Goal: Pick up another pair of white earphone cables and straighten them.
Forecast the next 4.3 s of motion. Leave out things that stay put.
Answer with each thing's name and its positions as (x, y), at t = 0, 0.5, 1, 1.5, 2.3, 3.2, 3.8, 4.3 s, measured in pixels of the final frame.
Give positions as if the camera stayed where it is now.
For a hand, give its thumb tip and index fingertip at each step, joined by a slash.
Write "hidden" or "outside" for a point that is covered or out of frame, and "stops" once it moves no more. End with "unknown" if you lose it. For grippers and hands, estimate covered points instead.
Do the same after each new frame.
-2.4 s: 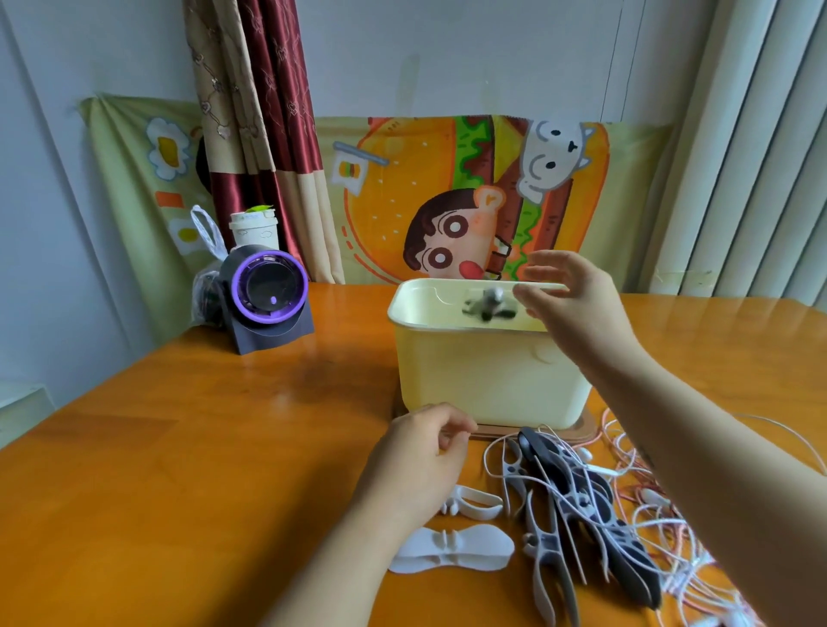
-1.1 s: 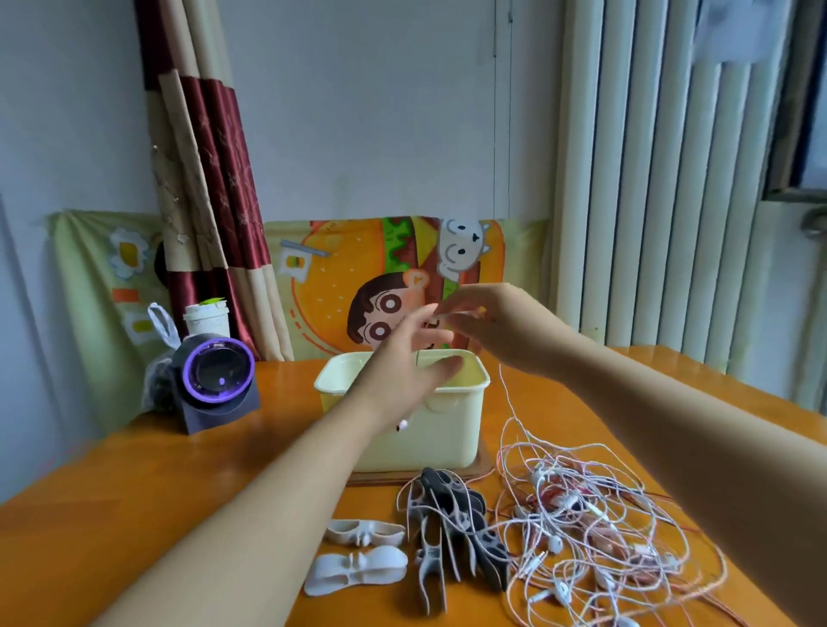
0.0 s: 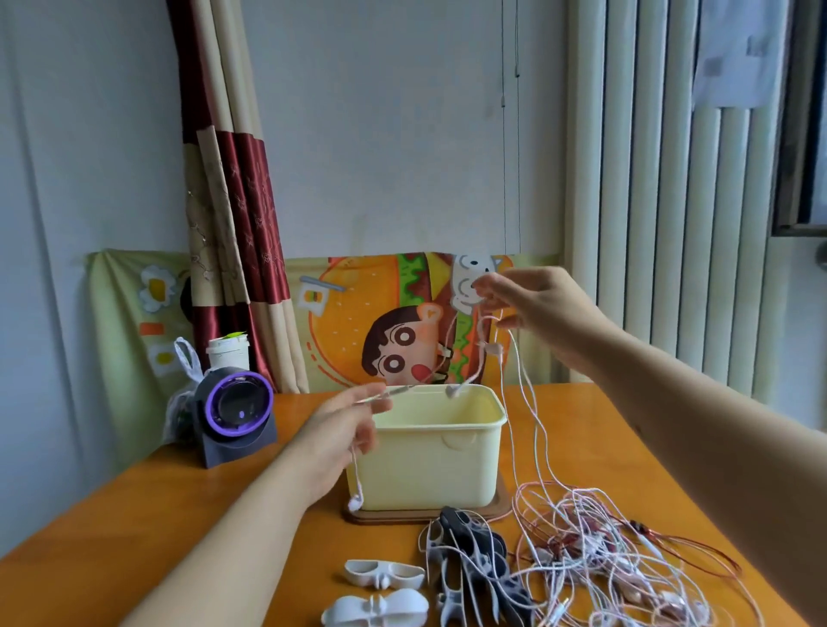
white earphones: (433, 375) (434, 426) (414, 406) (421, 386) (372, 418) (364, 418) (421, 379) (395, 386)
left hand: (373, 427)/(389, 389) (446, 379)/(450, 356) (382, 396)/(399, 385) (406, 428)/(414, 407) (274, 413)/(301, 395) (363, 377)/(323, 357) (440, 380)/(457, 395) (381, 353)/(404, 371)
right hand: (479, 276)/(466, 287) (430, 379)/(416, 376) (470, 418)/(471, 428) (467, 352)/(463, 370) (572, 442)/(565, 455) (540, 356)/(518, 380) (436, 248)/(397, 285) (412, 443)/(423, 412)

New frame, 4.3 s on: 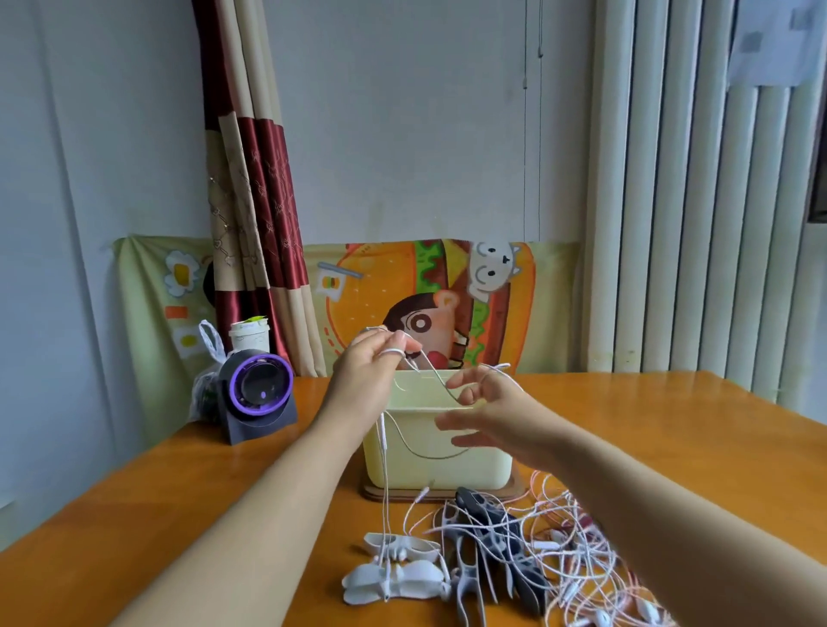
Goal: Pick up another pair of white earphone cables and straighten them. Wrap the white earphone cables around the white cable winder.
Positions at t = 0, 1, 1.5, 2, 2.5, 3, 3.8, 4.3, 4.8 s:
white earphones: (413, 366) (269, 420) (232, 486) (234, 492) (308, 410) (272, 460) (361, 490) (405, 459) (391, 474)
white cable winder: (394, 580) (394, 580) (394, 580) (394, 580) (394, 580) (394, 580) (384, 450) (374, 451) (346, 442)
left hand: (400, 334)/(423, 351) (242, 337)/(255, 317) (224, 360)/(241, 347) (260, 380)/(280, 359) (254, 429)/(265, 455) (227, 417)/(244, 416) (358, 401)/(409, 437) (395, 434)/(417, 438) (368, 428)/(390, 437)
right hand: (431, 421)/(440, 392) (325, 332)/(323, 359) (299, 386)/(312, 408) (259, 433)/(248, 423) (380, 366)/(377, 369) (351, 458)/(360, 427) (357, 426)/(371, 423) (389, 392)/(370, 416) (385, 453)/(398, 469)

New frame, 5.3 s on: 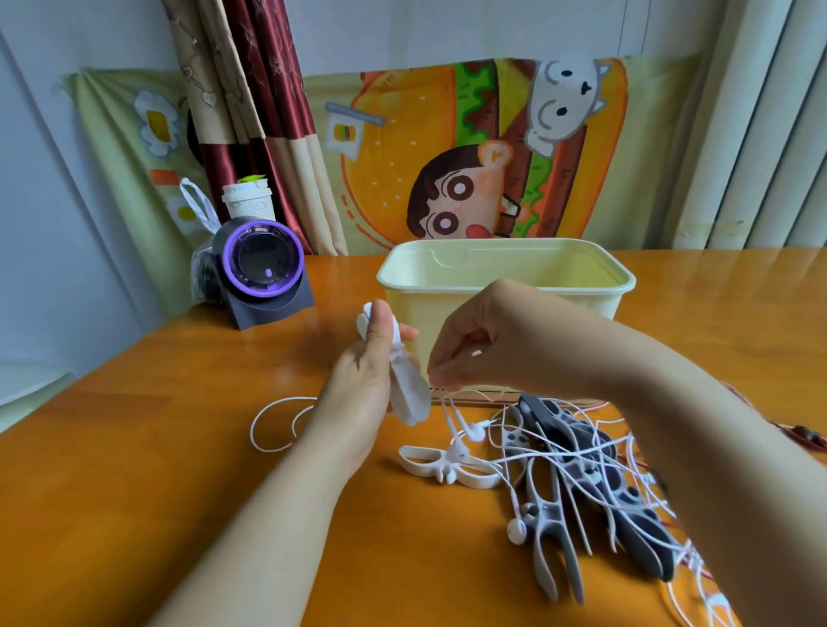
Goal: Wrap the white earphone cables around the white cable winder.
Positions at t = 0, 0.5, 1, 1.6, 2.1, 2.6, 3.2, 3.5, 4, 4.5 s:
white earphones: (452, 411) (461, 401) (452, 386) (444, 389) (445, 379) (390, 327) (396, 323) (399, 329) stops
white cable winder: (395, 363) (429, 342) (459, 382) (448, 378) (448, 381) (387, 312) (391, 319) (395, 321) stops
left hand: (379, 286)/(429, 334) (412, 318)/(421, 332) (448, 366)/(474, 366) (460, 375)/(462, 367) (460, 378)/(464, 372) (379, 305)/(386, 317) (385, 305)/(391, 311) (388, 311)/(394, 318) unknown
right hand: (427, 373)/(421, 376) (447, 372)/(444, 372) (440, 349)/(432, 348) (434, 337)/(429, 338) (433, 333)/(430, 336) (411, 318)/(417, 339) (398, 333)/(394, 335) (398, 337)/(397, 339) (389, 351)/(405, 326) (391, 352)/(407, 339)

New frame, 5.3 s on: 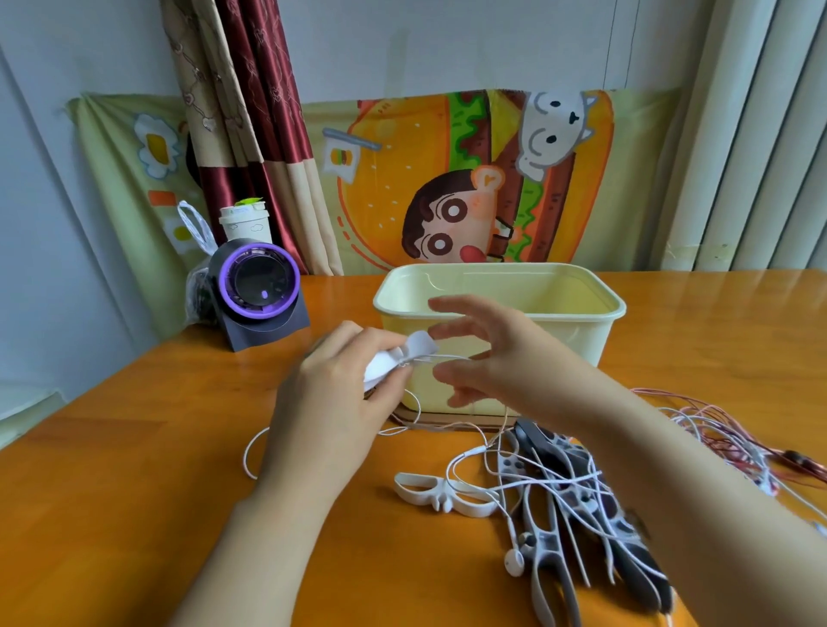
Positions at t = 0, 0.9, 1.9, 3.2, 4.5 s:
white earphones: (411, 403) (303, 442) (396, 359) (394, 330) (382, 308)
white cable winder: (395, 359) (445, 392) (397, 331) (379, 335) (370, 313)
left hand: (402, 369)/(401, 345) (472, 407)/(452, 380) (379, 326)/(404, 321) (372, 333)/(393, 317) (373, 327)/(386, 295)
right hand: (429, 368)/(422, 296) (445, 354)/(445, 361) (388, 363)/(399, 343) (422, 373)/(423, 406) (411, 351)/(418, 396)

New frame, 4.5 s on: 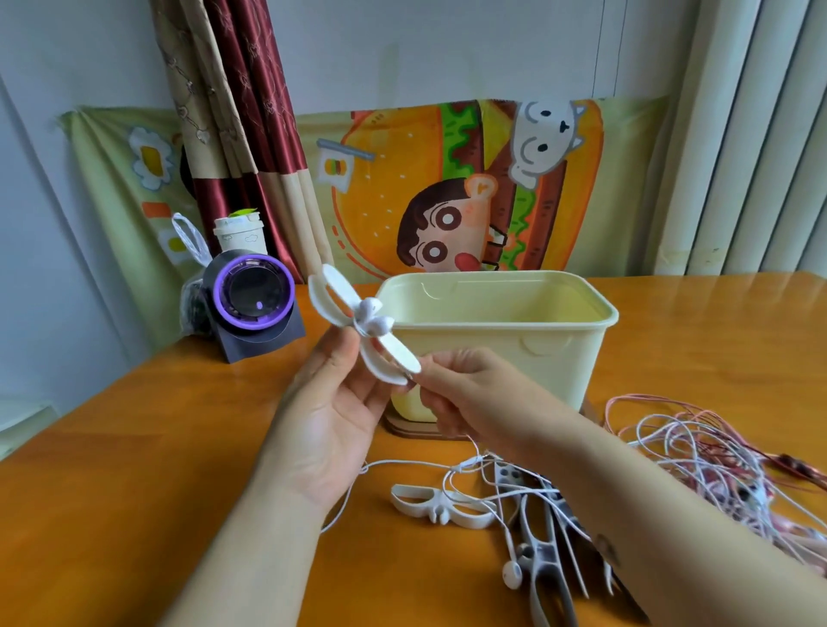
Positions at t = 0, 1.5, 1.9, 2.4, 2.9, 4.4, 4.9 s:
white earphones: (375, 321) (430, 358) (372, 343) (413, 377) (437, 374) (386, 336) (377, 342)
white cable winder: (363, 326) (416, 355) (362, 347) (407, 362) (429, 360) (375, 343) (361, 343)
left hand: (366, 341)/(379, 308) (421, 369)/(428, 334) (362, 349)/(376, 328) (413, 374)/(404, 354) (450, 361)/(438, 337) (367, 349)/(388, 339) (367, 349)/(365, 330)
right hand: (405, 363)/(412, 408) (414, 355)/(430, 390) (400, 399)/(419, 433) (422, 380)/(438, 411) (449, 306)/(461, 311) (401, 378)/(427, 414) (399, 386)/(407, 410)

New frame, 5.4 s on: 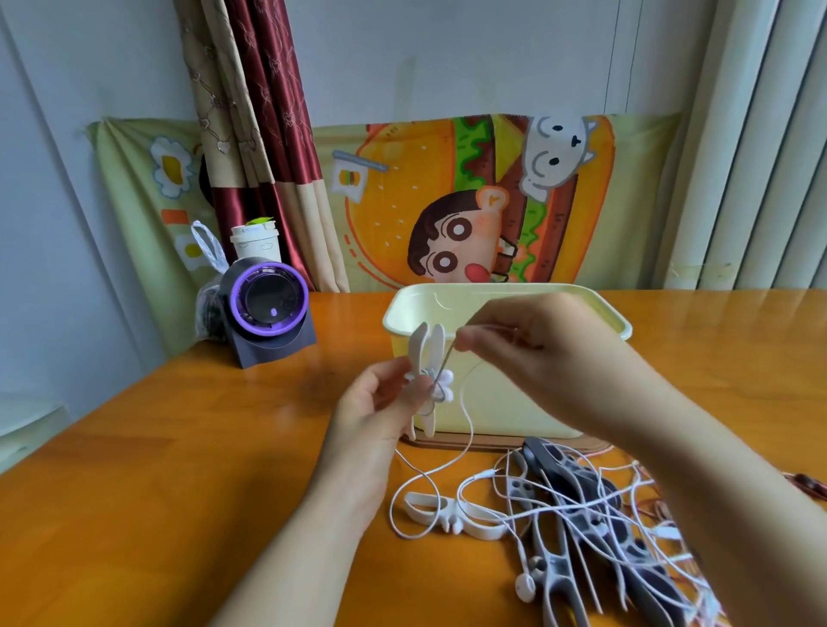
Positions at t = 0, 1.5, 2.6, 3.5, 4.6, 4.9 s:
white earphones: (441, 385) (421, 373) (468, 391) (417, 346) (466, 385) (480, 408)
white cable winder: (426, 378) (409, 373) (454, 392) (405, 352) (453, 380) (470, 394)
left hand: (447, 372)/(426, 357) (411, 368)/(406, 355) (452, 389)/(456, 371) (395, 357)/(405, 338) (457, 388)/(451, 354) (471, 408)/(469, 375)
right hand: (454, 328)/(450, 348) (422, 379)/(430, 399) (456, 334)/(464, 344) (431, 382)/(432, 409) (459, 336)/(469, 343) (480, 330)/(484, 328)

